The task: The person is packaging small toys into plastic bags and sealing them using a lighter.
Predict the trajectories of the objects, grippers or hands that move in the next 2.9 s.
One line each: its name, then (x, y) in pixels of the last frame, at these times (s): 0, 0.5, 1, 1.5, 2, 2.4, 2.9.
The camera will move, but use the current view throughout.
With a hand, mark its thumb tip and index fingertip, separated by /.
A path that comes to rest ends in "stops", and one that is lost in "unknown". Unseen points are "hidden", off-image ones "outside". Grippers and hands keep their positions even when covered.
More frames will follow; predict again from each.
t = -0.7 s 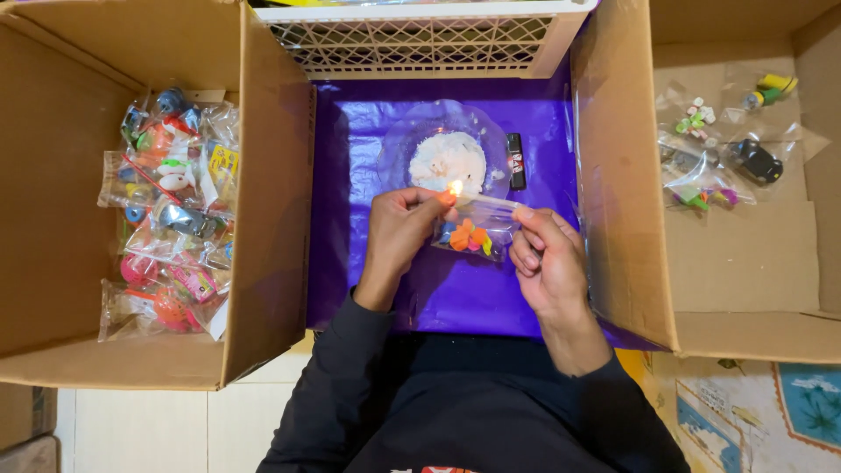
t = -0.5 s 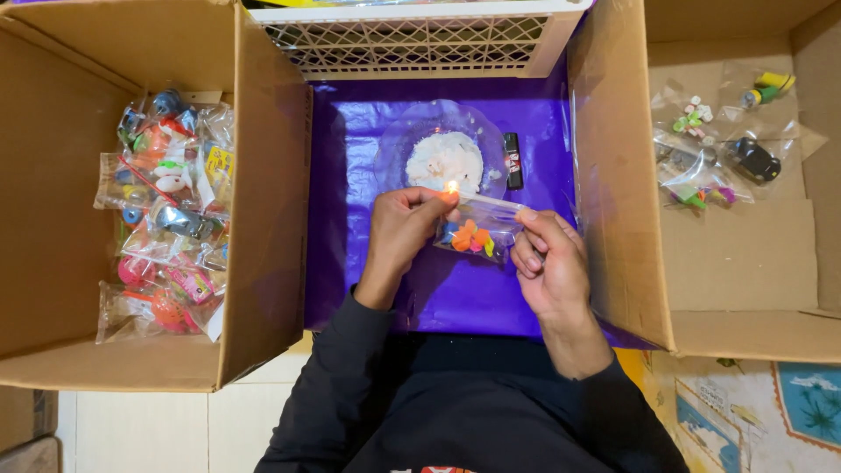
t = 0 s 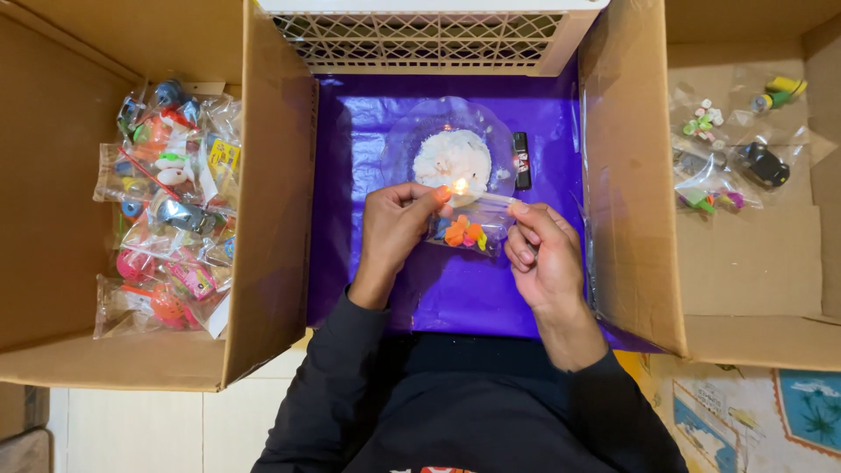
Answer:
clear plastic bag with orange toy: (468, 226) (450, 223) (428, 223) (411, 221) (427, 220) (444, 221) (446, 225)
left hand: (449, 190)/(448, 201) (427, 187)/(429, 196) (401, 191)/(403, 201) (383, 194)/(385, 203) (401, 189)/(403, 198) (422, 187)/(421, 193) (421, 191)/(426, 206)
right hand: (516, 207)/(522, 221) (495, 200)/(504, 218) (473, 198)/(486, 214) (450, 194)/(467, 211) (470, 195)/(488, 215) (490, 196)/(503, 215) (491, 201)/(513, 220)

